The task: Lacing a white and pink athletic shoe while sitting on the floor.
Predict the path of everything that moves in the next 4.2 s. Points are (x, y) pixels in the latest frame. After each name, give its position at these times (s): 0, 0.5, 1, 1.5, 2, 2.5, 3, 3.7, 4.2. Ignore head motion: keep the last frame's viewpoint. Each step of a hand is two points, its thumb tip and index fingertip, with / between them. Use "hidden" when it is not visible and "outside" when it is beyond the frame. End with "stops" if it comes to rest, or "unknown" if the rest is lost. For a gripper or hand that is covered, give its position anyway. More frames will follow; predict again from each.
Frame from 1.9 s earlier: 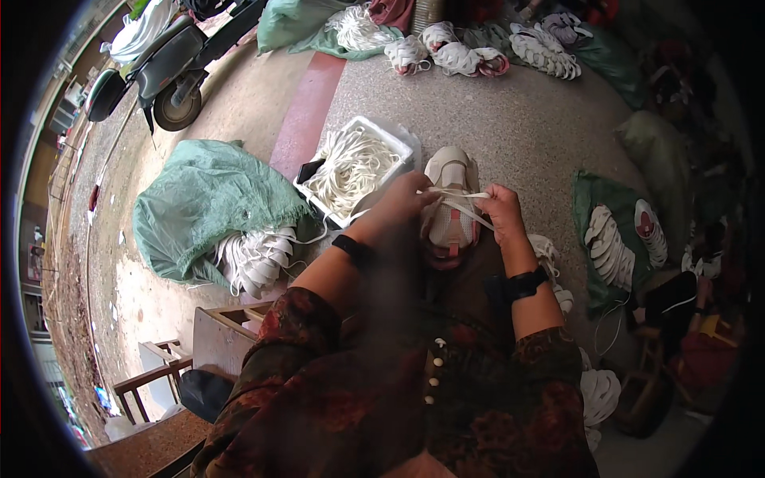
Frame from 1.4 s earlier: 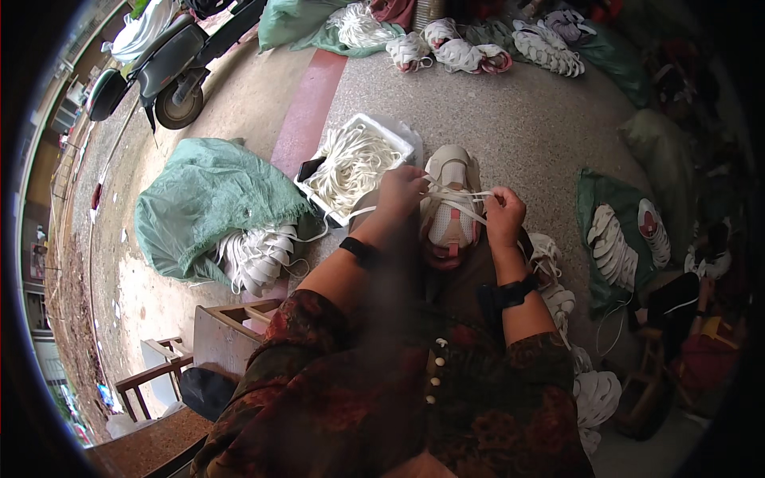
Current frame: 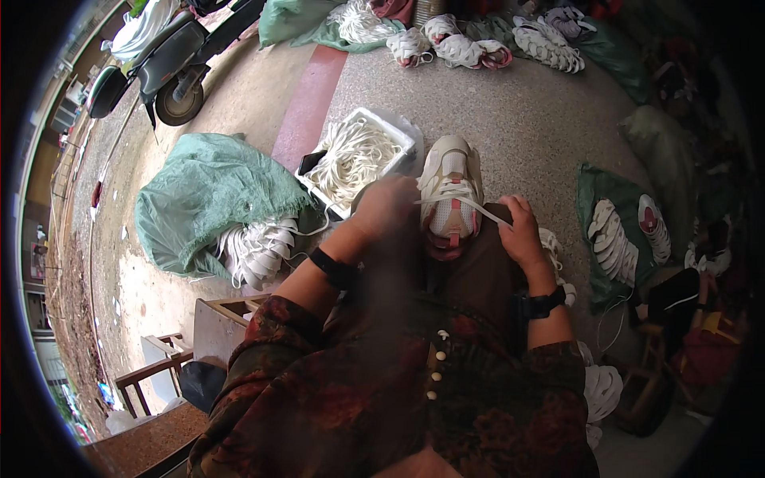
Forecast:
left hand: (411, 198)/(415, 190) (435, 195)/(433, 195) (288, 202)/(288, 203) (249, 236)/(243, 236) (426, 218)/(420, 222) (432, 193)/(430, 197) (434, 195)/(433, 200) (459, 208)/(455, 206) (442, 227)/(439, 221)
right hand: (506, 221)/(508, 204) (487, 205)/(486, 204) (592, 233)/(591, 233) (631, 277)/(631, 280) (480, 220)/(489, 223) (481, 194)/(485, 200) (476, 195)/(482, 198) (474, 205)/(470, 196) (472, 208)/(477, 212)

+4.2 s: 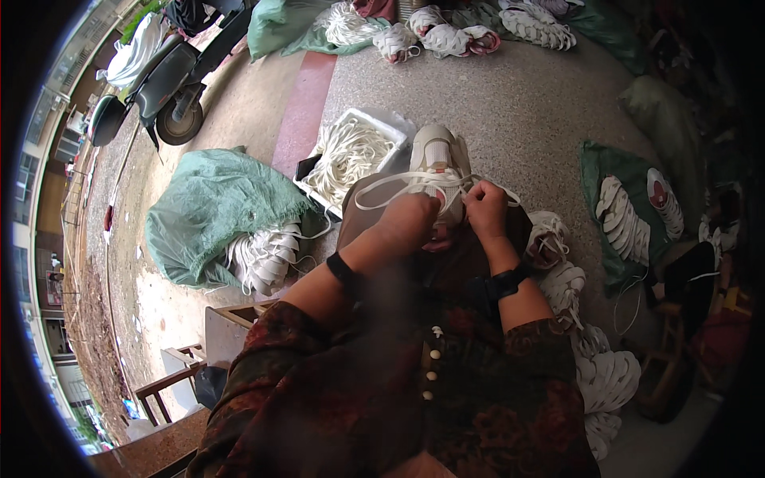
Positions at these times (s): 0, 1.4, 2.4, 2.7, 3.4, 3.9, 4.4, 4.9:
left hand: (432, 218)/(429, 213) (424, 186)/(422, 183) (426, 194)/(425, 194) (426, 193)/(426, 190) (426, 201)/(422, 198) (427, 209)/(423, 209) (429, 203)/(428, 205) (433, 201)/(424, 202)
right hand: (464, 197)/(469, 200) (443, 198)/(432, 187) (431, 192)/(430, 191) (480, 217)/(482, 219) (460, 205)/(449, 200) (464, 185)/(460, 187) (465, 187)/(461, 187) (453, 190)/(451, 193)

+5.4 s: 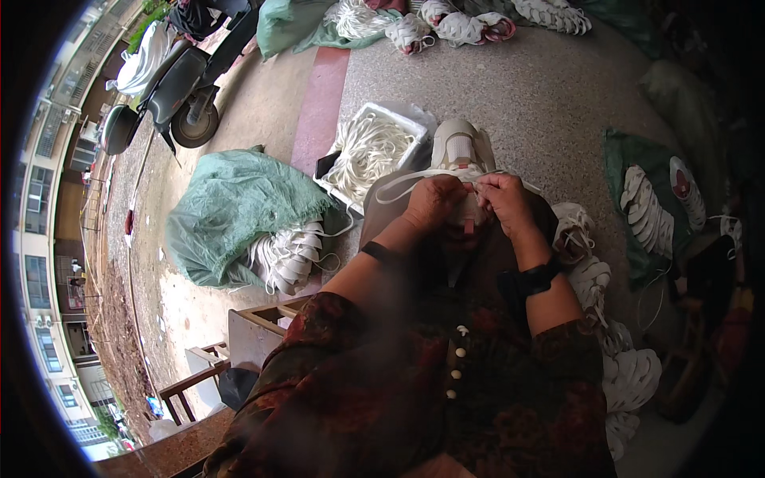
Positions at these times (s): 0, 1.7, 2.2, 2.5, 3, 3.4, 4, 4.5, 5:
left hand: (460, 198)/(461, 194) (464, 199)/(464, 194) (460, 201)/(463, 198) (461, 201)/(463, 198) (445, 188)/(445, 183) (457, 194)/(457, 193) (451, 176)/(451, 180) (404, 190)/(403, 181) (383, 198)/(383, 198)
right hand: (477, 186)/(472, 188) (495, 181)/(491, 179) (482, 192)/(484, 196) (476, 191)/(478, 193) (477, 193)/(477, 188) (475, 194)/(476, 189) (484, 179)/(481, 179) (551, 178)/(551, 181) (585, 197)/(586, 201)

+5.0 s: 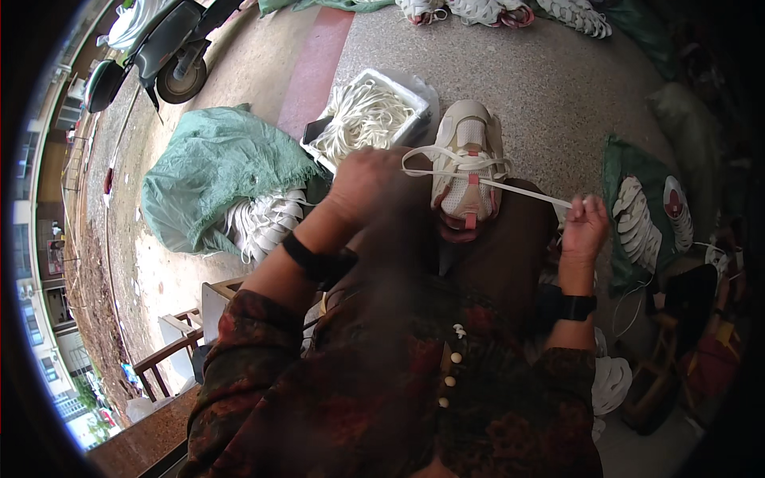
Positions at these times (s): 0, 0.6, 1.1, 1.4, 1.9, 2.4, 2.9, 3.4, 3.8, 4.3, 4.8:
left hand: (380, 175)/(380, 175) (414, 158)/(410, 159) (452, 156)/(450, 160) (459, 158)/(451, 169) (453, 158)/(440, 157) (401, 159)/(402, 150) (444, 190)/(438, 186) (449, 186)/(447, 185) (441, 194)/(443, 184) (441, 173)/(443, 161) (456, 175)/(462, 169)
right hand: (589, 204)/(590, 208) (511, 192)/(516, 176) (494, 179)/(499, 180) (499, 167)/(501, 166) (496, 163)/(495, 167) (534, 184)/(539, 180) (494, 189)/(498, 179) (508, 196)/(515, 187) (491, 193)/(497, 177) (497, 186)/(502, 181) (492, 180)/(499, 182)

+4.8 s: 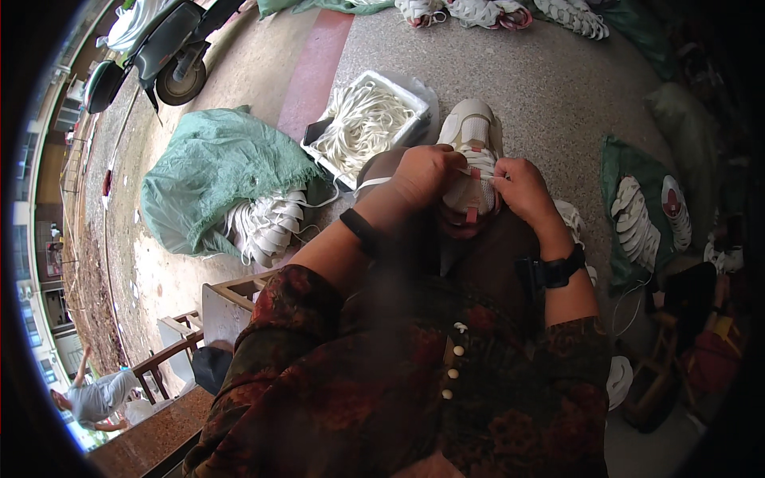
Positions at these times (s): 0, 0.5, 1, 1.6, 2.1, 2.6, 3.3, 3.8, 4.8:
white flat shoelace: (477, 164) (480, 162) (474, 164) (482, 163) (481, 160) (466, 161) (466, 154) (464, 155) (472, 160)
left hand: (458, 175)/(463, 169) (463, 171)/(458, 168) (440, 177)/(442, 169) (461, 174)/(463, 169) (465, 176)/(462, 175) (424, 168)/(421, 168) (304, 203)/(304, 201) (318, 212)/(315, 210) (447, 174)/(451, 161)
right hand: (493, 179)/(499, 181) (501, 180)/(499, 176) (505, 188)/(501, 178) (497, 181)/(504, 184) (509, 188)/(502, 182) (528, 188)/(531, 192) (593, 235)/(597, 228) (589, 240)/(591, 244) (502, 180)/(509, 186)

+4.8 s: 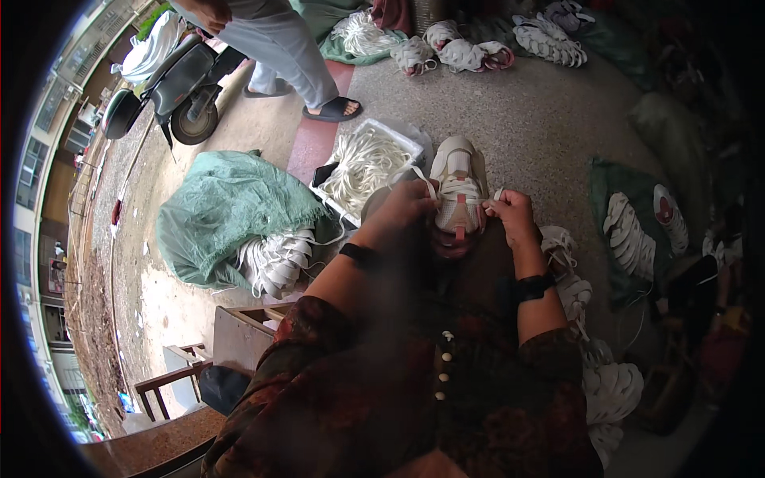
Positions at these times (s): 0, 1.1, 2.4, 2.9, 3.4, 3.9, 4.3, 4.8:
white and pink athletic shoe: (458, 195) (454, 176) (450, 187) (463, 189) (464, 184) (460, 180) (462, 184) (456, 196)
left hand: (437, 203)/(441, 192) (438, 201)/(436, 202) (425, 231)/(422, 232) (430, 202)/(432, 201) (437, 197)/(432, 195) (435, 200)/(433, 201) (434, 203)/(431, 197) (431, 206)/(424, 189)
right hand: (487, 206)/(494, 210) (475, 202)/(481, 209) (474, 212)/(478, 212) (448, 220)/(443, 214) (446, 217)/(441, 209) (443, 211)/(442, 207) (455, 215)/(454, 214) (520, 212)/(517, 217)

